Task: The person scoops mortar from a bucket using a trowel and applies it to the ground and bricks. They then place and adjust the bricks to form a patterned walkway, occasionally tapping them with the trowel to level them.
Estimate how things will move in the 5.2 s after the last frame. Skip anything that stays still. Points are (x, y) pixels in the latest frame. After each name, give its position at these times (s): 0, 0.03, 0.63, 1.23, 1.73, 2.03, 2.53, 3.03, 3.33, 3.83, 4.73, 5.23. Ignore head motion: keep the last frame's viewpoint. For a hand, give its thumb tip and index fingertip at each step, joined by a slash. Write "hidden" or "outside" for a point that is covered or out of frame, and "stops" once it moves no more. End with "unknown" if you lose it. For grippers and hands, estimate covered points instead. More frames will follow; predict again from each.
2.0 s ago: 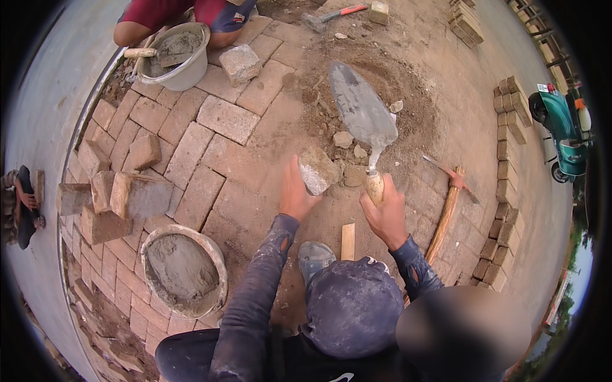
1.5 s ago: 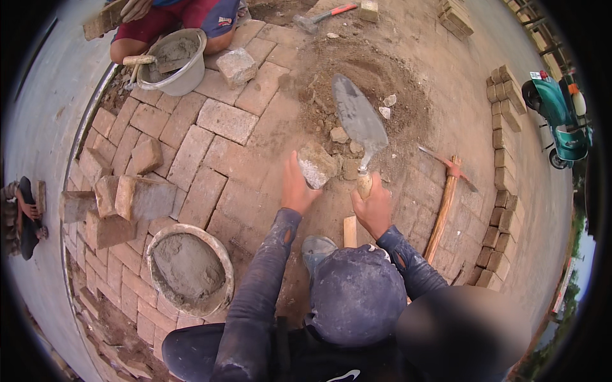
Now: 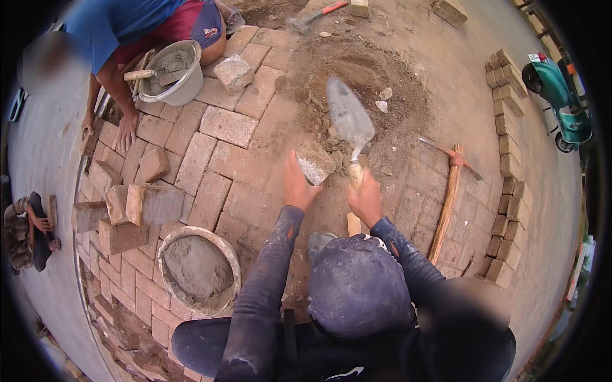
steel trowel with wooden handle: (353, 129) (330, 148) (368, 113) (356, 165) (356, 183) (353, 169) (346, 146) (337, 158) (351, 138) (337, 155) (363, 137) (330, 159)
paving brick with whitish mortar crust: (315, 161) (312, 162) (306, 165) (317, 182) (339, 189) (314, 169) (306, 162) stops
left hand: (317, 185)/(288, 151) (318, 186)/(289, 152) (314, 187)/(285, 152) (319, 203)/(301, 174) (335, 212)/(331, 167) (325, 184)/(295, 149) (319, 181)/(287, 153) (320, 178)/(290, 153) (319, 179)/(290, 153) (313, 185)/(292, 154) (308, 182)/(285, 153) (310, 180)/(289, 151)
right hand: (351, 178)/(359, 168) (348, 186)/(356, 175) (349, 180)/(358, 171) (353, 213)/(360, 210) (355, 228)/(362, 223) (352, 219)/(359, 214) (347, 202)/(356, 190) (348, 203)/(357, 193) (345, 198)/(354, 190) (340, 202)/(348, 193) (343, 197)/(351, 189) (336, 204)/(343, 197)

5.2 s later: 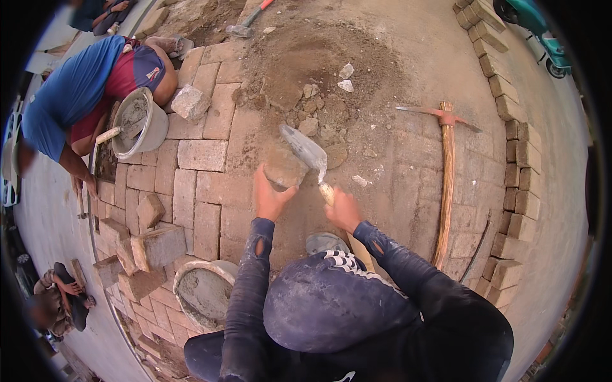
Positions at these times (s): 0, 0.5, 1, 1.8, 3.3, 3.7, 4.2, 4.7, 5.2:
steel trowel with wooden handle: (310, 155) (308, 137) (309, 164) (310, 153) (346, 158) (340, 167) (332, 160) (348, 128) (365, 130)
paving brick with whitish mortar crust: (284, 166) (277, 168) (284, 172) (285, 170) (310, 207) (303, 212) (282, 172) (281, 182) (281, 180)
left hand: (293, 183)/(264, 159) (290, 189)/(260, 165) (290, 193)/(264, 163) (287, 195)/(260, 166) (318, 229)/(293, 188) (300, 232)/(296, 185) (304, 203)/(285, 175) (291, 199)/(259, 171) (290, 199)/(259, 169)
right hand: (327, 199)/(334, 189) (325, 195)/(332, 182) (324, 204)/(331, 195) (318, 206)/(324, 195) (350, 213)/(355, 207) (347, 220)/(355, 215) (337, 217)/(347, 211) (340, 197)/(349, 191) (332, 203)/(339, 195)

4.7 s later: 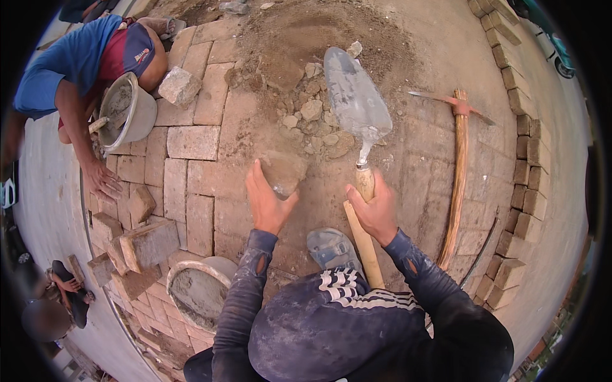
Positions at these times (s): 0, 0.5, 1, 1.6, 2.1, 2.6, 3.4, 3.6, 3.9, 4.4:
steel trowel with wooden handle: (361, 113) (379, 117) (311, 154) (349, 104) (310, 151) (320, 122) (361, 129) (317, 141) (318, 140) (336, 115)
right hand: (350, 191)/(360, 185) (340, 197)/(348, 187) (333, 206)/(339, 196) (345, 194)/(350, 182) (336, 197)/(340, 186) (336, 198)/(343, 184) (342, 208)/(351, 196) (339, 208)/(347, 193) (340, 204)/(346, 190) (338, 200)/(344, 187)

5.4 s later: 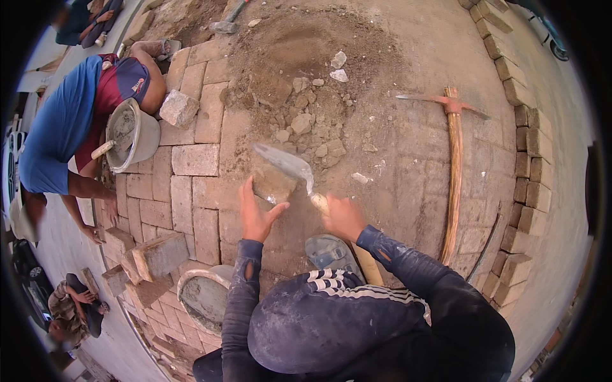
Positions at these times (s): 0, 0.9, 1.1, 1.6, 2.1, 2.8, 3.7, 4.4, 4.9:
steel trowel with wooden handle: (293, 167) (296, 173) (295, 151) (320, 146) (310, 173) hidden outside outside outside
paving brick with whitish mortar crust: (274, 182) (276, 184) (274, 183) (235, 183) (191, 216) (191, 216) hidden hidden hidden
left hand: (287, 205)/(251, 176) (288, 204)/(251, 177) (291, 201)/(249, 174) (249, 195)/(214, 180) (170, 213)/(150, 196) outside outside outside outside
right hand: (325, 208)/(331, 195) (322, 209)/(329, 197) (325, 206)/(331, 193) (346, 201)/(351, 190) (339, 223)/(343, 211) (395, 215)/(396, 200) outside outside outside

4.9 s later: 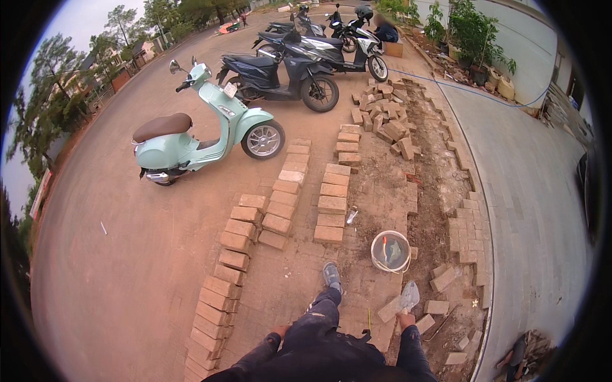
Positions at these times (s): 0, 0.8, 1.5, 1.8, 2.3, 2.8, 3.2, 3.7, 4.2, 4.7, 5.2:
steel trowel with wooden handle: (409, 298) (402, 256) (420, 163) (416, 178) (404, 183) (406, 188) (394, 172) (381, 163) (384, 169) stops
tan rectangular paving brick: (406, 148) (406, 148) (406, 148) (406, 148) (396, 149) (396, 155) (388, 158) stops
left hand: (290, 332)/(286, 328) (328, 220)/(316, 225) (368, 124)/(361, 123) (366, 120)/(359, 117) (393, 144)/(384, 142) (391, 156)/(393, 149) (377, 161)/(383, 153) (375, 159)/(378, 151) (376, 159)/(379, 151) (381, 152)/(378, 149) (373, 152)/(384, 153)
right hand: (393, 316)/(395, 319) (388, 262)/(392, 268) (406, 165)/(406, 168) (401, 173)/(400, 175) (394, 181)/(393, 185) (394, 186)/(394, 191) (386, 175)/(388, 179) (377, 170)/(380, 172) stops

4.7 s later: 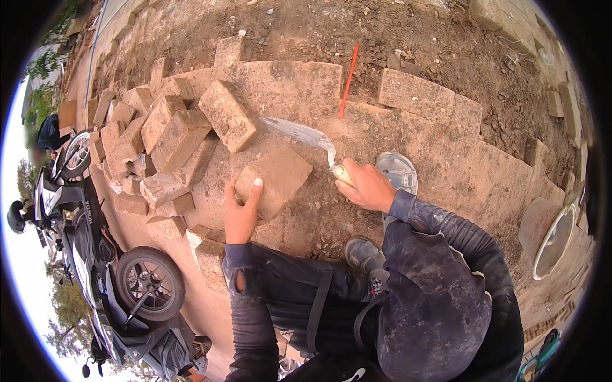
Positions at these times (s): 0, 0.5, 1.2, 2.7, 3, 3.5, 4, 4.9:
steel trowel with wooden handle: (308, 138) (322, 140) (292, 162) (302, 144) (290, 159) (301, 148) (309, 157) (284, 149)
tan rectangular paving brick: (274, 180) (276, 183) (277, 181) (282, 175) (282, 179) (283, 176) (285, 171) (284, 161)
left hand: (259, 183)/(239, 181) (263, 215)/(265, 171) (290, 185)/(249, 181) (294, 185)/(252, 181) (295, 186)/(253, 181) (294, 186)/(253, 181) (292, 184)/(257, 179) (291, 175)/(261, 179)
right hand: (340, 184)/(349, 170) (345, 185)/(354, 177) (342, 198)/(347, 181) (349, 174)/(347, 163) (347, 187)/(348, 167) (349, 171)/(349, 158) (355, 187)/(357, 167) (330, 174)/(331, 164)

